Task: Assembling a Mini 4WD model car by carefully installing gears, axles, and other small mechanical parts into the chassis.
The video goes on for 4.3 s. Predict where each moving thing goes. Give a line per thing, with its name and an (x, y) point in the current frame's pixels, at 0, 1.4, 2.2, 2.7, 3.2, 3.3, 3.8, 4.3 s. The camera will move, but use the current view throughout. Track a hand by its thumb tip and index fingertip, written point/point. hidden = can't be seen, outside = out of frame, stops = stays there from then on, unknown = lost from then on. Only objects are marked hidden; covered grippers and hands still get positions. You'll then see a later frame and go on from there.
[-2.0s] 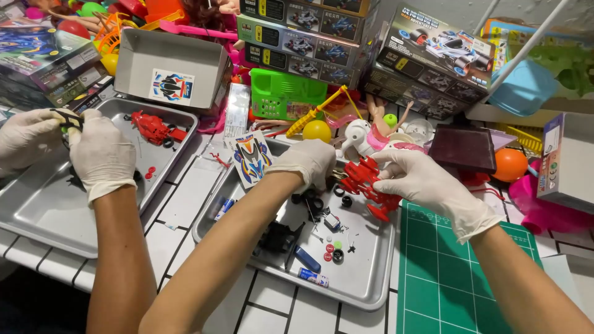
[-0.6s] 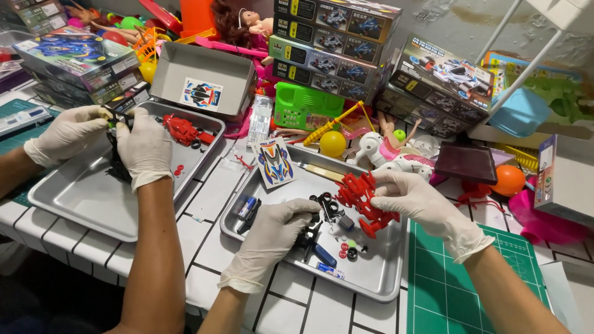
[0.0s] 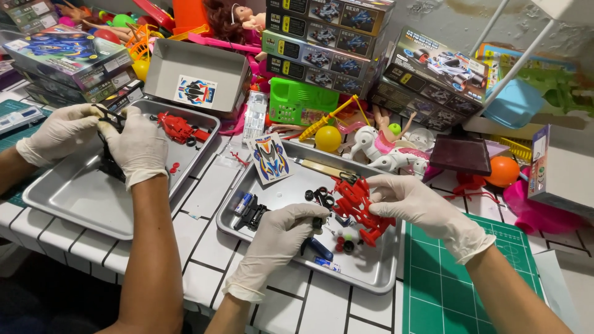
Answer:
red car body shell: (360, 208) hidden (363, 211) (363, 211) (355, 194) (352, 196) (365, 195) (365, 195)
small black wheel: (317, 224) (279, 239) (296, 241) (311, 246) (308, 245) (306, 246) (303, 246) (321, 250)
left hand: (309, 227)/(327, 213) (283, 252)/(277, 230) (301, 256)/(299, 232) (318, 263)/(314, 235) (313, 261)/(309, 237) (310, 260)/(308, 236) (309, 262)/(305, 237) (326, 266)/(323, 238)
right hand: (374, 210)/(360, 186) (327, 205)/(317, 203) (336, 204)/(333, 199) (333, 199)/(324, 196) (364, 211)/(359, 202) (359, 207)/(352, 195) (337, 207)/(338, 208) (346, 196)/(343, 196)

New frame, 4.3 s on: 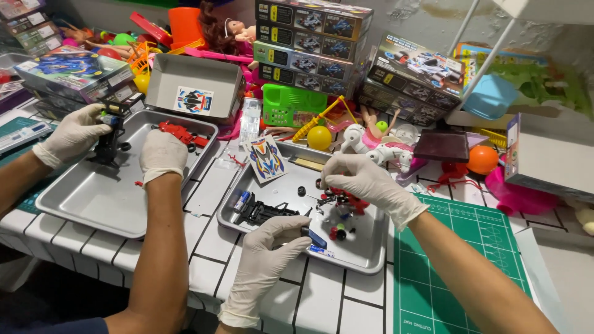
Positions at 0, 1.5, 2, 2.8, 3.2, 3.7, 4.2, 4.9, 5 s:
small black wheel: (305, 232) (437, 211) (441, 220) (440, 223) (442, 219) (443, 221) (439, 219) (439, 219) (443, 212)
thin metal axle: hidden (467, 224) (455, 231) (453, 230) (450, 229) (452, 226) (445, 225) (446, 222) (447, 215)
left hand: (311, 246)/(307, 221) (436, 218)/(447, 204) (439, 220)/(446, 214) (440, 228)/(446, 216) (442, 227)/(449, 213) (442, 229)/(450, 213) (439, 227)/(446, 211) (436, 227)/(446, 212) (439, 221)/(450, 204)
right hand: (327, 182)/(324, 183) (470, 233)/(480, 220) (464, 239)/(467, 227) (463, 238)/(467, 232) (460, 237)/(462, 231) (460, 234)/(457, 227) (453, 230)/(448, 225) (453, 229)/(449, 223) (455, 227)/(453, 219)

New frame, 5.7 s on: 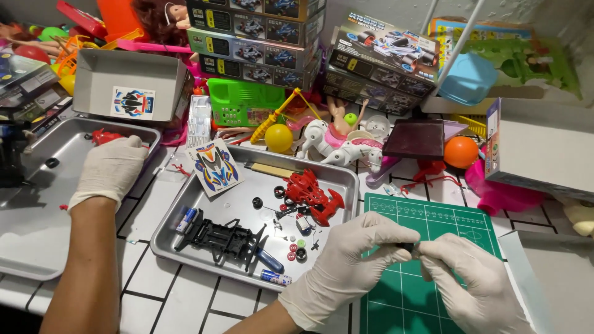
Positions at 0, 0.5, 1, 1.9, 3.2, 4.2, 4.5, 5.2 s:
small black wheel: (407, 247) (396, 237) (408, 252) (409, 267) (409, 242) (419, 236) (429, 248) (411, 251)
small black wheel: (279, 192) (279, 192) (279, 192) (279, 192) (279, 192) (379, 209) (380, 219) (396, 239)
left hand: (408, 258)/(415, 236) (395, 247)/(403, 229) (392, 268)/(406, 248) (398, 272)/(402, 258) (260, 207)/(263, 202) (377, 221)/(397, 211) (379, 227)/(394, 214) (391, 253)/(405, 229)
right hand: (424, 265)/(416, 253) (423, 264)/(418, 247) (421, 262)/(419, 245) (415, 272)/(416, 264) (419, 259)/(414, 244) (426, 254)/(421, 237) (438, 261)/(433, 250) (418, 261)/(416, 251)

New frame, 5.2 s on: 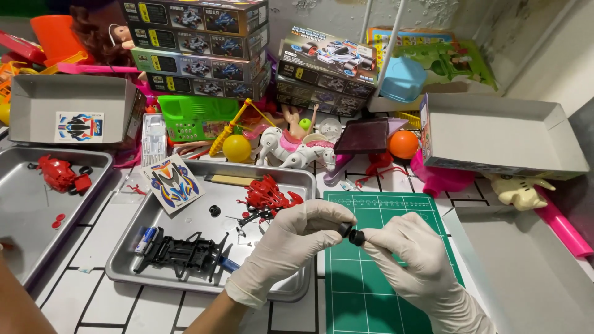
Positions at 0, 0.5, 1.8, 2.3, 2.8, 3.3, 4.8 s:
left hand: (338, 242)/(348, 218) (347, 249)/(354, 225) (345, 245)/(349, 227) (349, 248)/(352, 231) (351, 249)/(353, 234) (354, 253)/(356, 236) (349, 242)/(351, 228)

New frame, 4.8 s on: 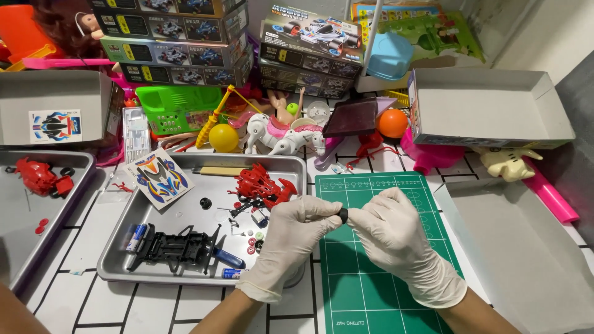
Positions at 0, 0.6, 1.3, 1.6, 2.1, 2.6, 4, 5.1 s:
small black wheel: (343, 215) (345, 224) (335, 208) (350, 199) (390, 189) stops
small black wheel: (205, 203) (205, 203) (205, 203) (205, 203) hidden hidden hidden (326, 205)
left hand: (339, 224)/(340, 209) (340, 215)/(348, 215) (333, 213)/(341, 200) (284, 181)/(285, 162) (201, 208)/(206, 198) (219, 208)/(222, 210) (209, 206)/(209, 190) (328, 219)/(332, 193)
right hand: (351, 219)/(346, 211) (339, 213)/(341, 237) (350, 216)/(333, 211) (362, 202)/(360, 197) (405, 199)/(403, 196) (397, 201)/(403, 188) (344, 214)/(337, 207) (359, 218)/(355, 203)

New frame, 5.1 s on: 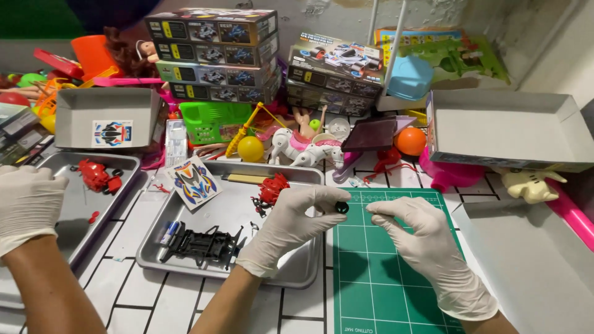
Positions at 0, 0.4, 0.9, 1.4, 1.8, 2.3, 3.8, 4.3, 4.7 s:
small black wheel: (342, 208) (347, 205) (355, 210) (357, 213) (356, 214) (358, 218) (356, 212) (359, 212) (365, 210)
left hand: (343, 222)/(348, 197) (349, 223)/(355, 198) (350, 224)/(355, 207) (354, 226)/(358, 208) (353, 229)/(356, 211) (356, 237)/(355, 219) (262, 211)/(253, 194) (271, 202)/(254, 186) (271, 207)/(257, 186)
right hand: (373, 224)/(370, 209) (366, 233)/(363, 216) (372, 231)/(368, 222) (374, 234)/(369, 225) (372, 237)/(367, 224) (367, 234)/(363, 224) (371, 216)/(362, 216) (372, 215)/(362, 215) (376, 214)/(367, 216)

